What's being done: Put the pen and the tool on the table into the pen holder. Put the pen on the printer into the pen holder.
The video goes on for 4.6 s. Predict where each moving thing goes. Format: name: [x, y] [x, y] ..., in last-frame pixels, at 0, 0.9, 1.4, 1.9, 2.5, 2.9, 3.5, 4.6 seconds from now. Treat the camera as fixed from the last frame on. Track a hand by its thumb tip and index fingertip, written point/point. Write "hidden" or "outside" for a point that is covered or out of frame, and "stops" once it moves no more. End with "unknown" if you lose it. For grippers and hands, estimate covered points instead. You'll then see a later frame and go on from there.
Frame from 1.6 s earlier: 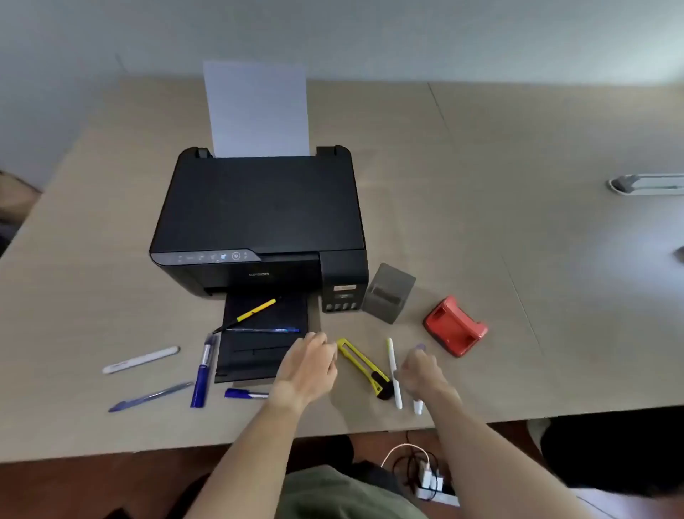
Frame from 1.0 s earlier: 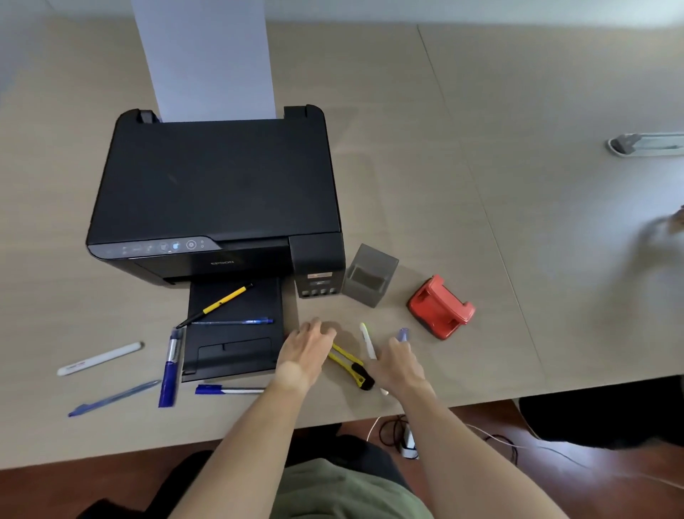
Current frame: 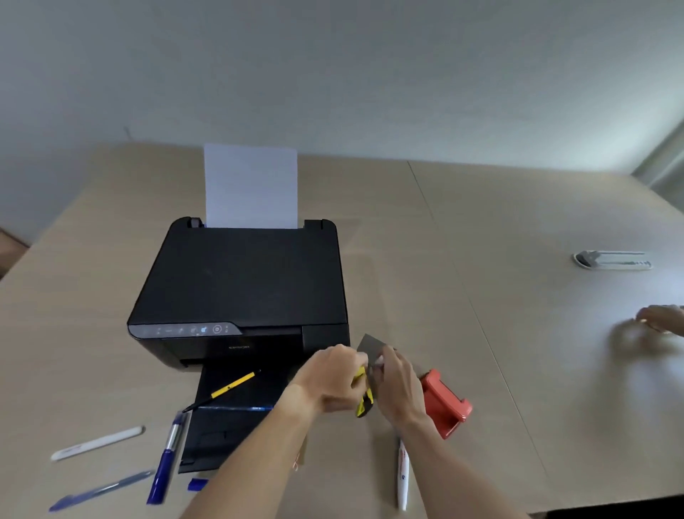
yellow utility knife: [363, 392] [385, 370] [382, 364] stops
white highlighter with purple tip: [403, 474] [406, 467] [402, 418] [421, 348] [391, 356] [391, 356] [391, 356] hidden
orange correction tape: [300, 454] hidden hidden hidden hidden [326, 427] [374, 374] [367, 365]
left hand: [359, 374]/[353, 379] [385, 363]/[378, 361] [306, 422]/[308, 432] [292, 457]/[303, 418] [291, 429]/[296, 412] [301, 445]/[309, 411] [385, 380]/[371, 351] [201, 442]/[207, 412]
right hand: [383, 364]/[380, 366] [401, 432]/[414, 432] [406, 432]/[408, 425] [428, 352]/[430, 331] [405, 350]/[404, 340] [413, 393]/[408, 386] [416, 412]/[411, 406] [275, 411]/[274, 409]

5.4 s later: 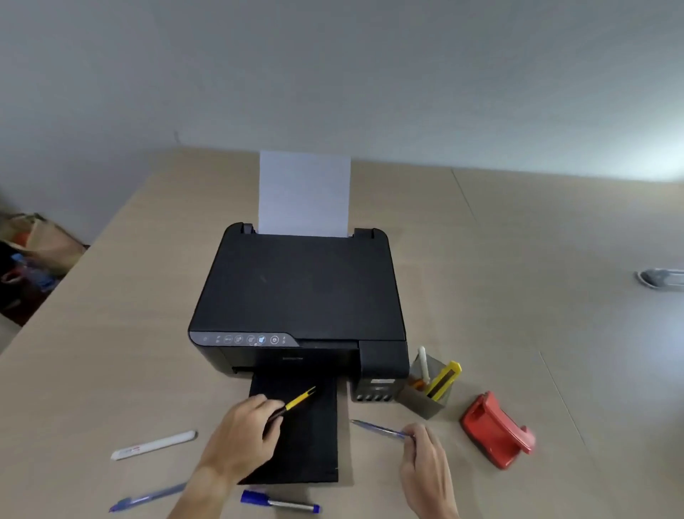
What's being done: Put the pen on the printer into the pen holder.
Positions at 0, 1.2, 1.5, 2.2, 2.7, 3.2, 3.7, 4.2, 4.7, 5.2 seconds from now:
yellow and black pen: [291, 405] [408, 377] [438, 370] stops
blue ballpoint pen: [385, 430] [446, 395] stops
thick blue marker: [226, 461] [226, 461] [226, 461] [226, 461] [225, 468] [223, 414] [390, 358] [430, 340] [424, 338] [428, 364]
slim silver marker with blue cap: [281, 502] [281, 502] [281, 502] [281, 502] [287, 504] [412, 435] [476, 402] [457, 381] [449, 390] [449, 390]
left hand: [279, 422]/[284, 412] [427, 356]/[428, 353] [405, 369]/[410, 370] [204, 489]/[194, 489] [217, 489]/[204, 490] [231, 409]/[231, 415] [403, 359]/[403, 354] [445, 339]/[442, 336] [435, 336]/[437, 327] [440, 358]/[443, 349]
right hand: [409, 442]/[403, 442] [477, 403]/[469, 394] [463, 419]/[464, 436] [309, 518]/[331, 495] outside [423, 439]/[428, 444] [484, 389]/[480, 385] [468, 367]/[463, 360] [489, 410]/[476, 396] [479, 417]/[470, 414]

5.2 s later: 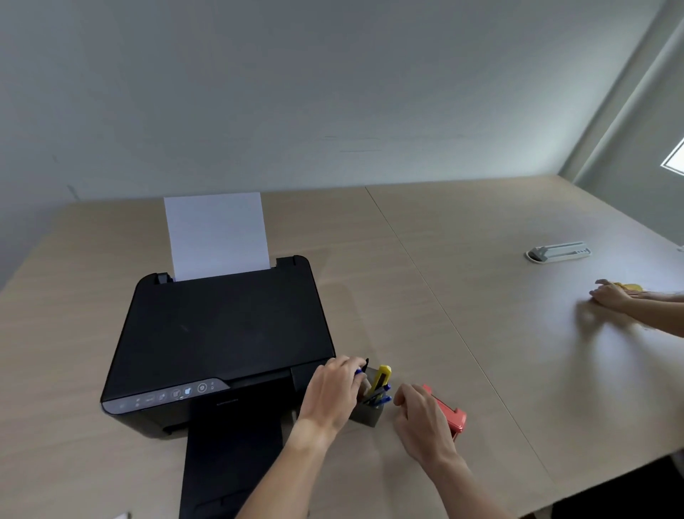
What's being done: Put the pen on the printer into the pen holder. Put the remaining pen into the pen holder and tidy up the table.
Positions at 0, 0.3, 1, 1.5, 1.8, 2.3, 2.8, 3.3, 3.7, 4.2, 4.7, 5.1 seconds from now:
thick blue marker: [359, 373] [377, 394] stops
white highlighter with pink tip: outside outside outside outside outside [193, 452] [378, 368] [385, 366] [392, 367] stops
translucent blue ballpoint pen: outside outside outside outside outside [78, 518] [320, 379] [351, 373] [353, 376] hidden hidden hidden
gray pen holder: [369, 401] [369, 401] [369, 401] [369, 401] [369, 401] [369, 401] [369, 401] [369, 401] [369, 401] [365, 396] [363, 395] [362, 373]
red hole punch: [445, 413] [445, 413] [445, 413] [445, 413] [445, 413] [445, 413] [445, 413] [445, 413] [445, 413] [432, 416] [433, 417] [425, 396]
left hand: [363, 365]/[366, 356] [311, 390]/[315, 403] outside outside outside outside [292, 350]/[292, 360] [343, 340]/[338, 345] [351, 353]/[346, 357] [367, 405]/[369, 404] [361, 402]/[364, 400] [380, 403]/[373, 404]
right hand: [407, 410]/[398, 410] [381, 417]/[379, 430] outside outside outside [212, 452]/[203, 461] [396, 360]/[386, 351] [389, 366]/[384, 368] [395, 371]/[388, 356] [439, 435]/[436, 419] [429, 443]/[437, 409] [417, 415]/[426, 383]

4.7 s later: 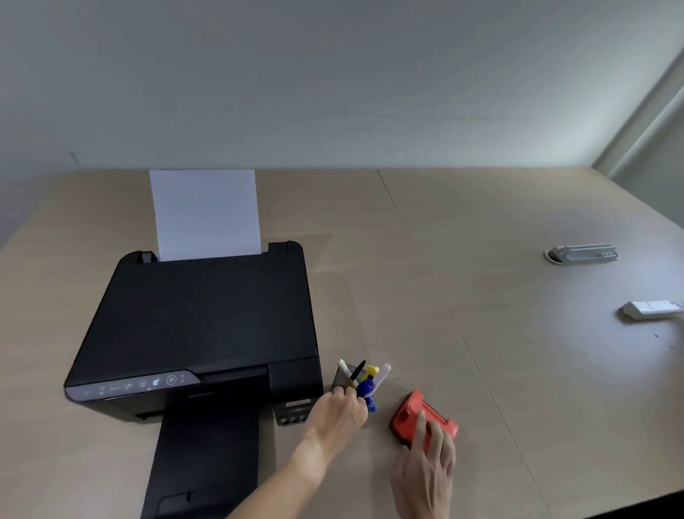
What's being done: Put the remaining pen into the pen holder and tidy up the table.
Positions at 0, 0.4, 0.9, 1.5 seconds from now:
gray pen holder: [349, 394] [350, 371] [338, 326] [326, 302]
red hole punch: [423, 421] [418, 398] [385, 340] [368, 317]
left hand: [341, 406]/[346, 404] [364, 408]/[355, 409] [343, 325]/[345, 323] [333, 302]/[333, 299]
right hand: [411, 457]/[425, 420] [402, 424]/[416, 389] [379, 361]/[379, 320] [364, 327]/[359, 290]

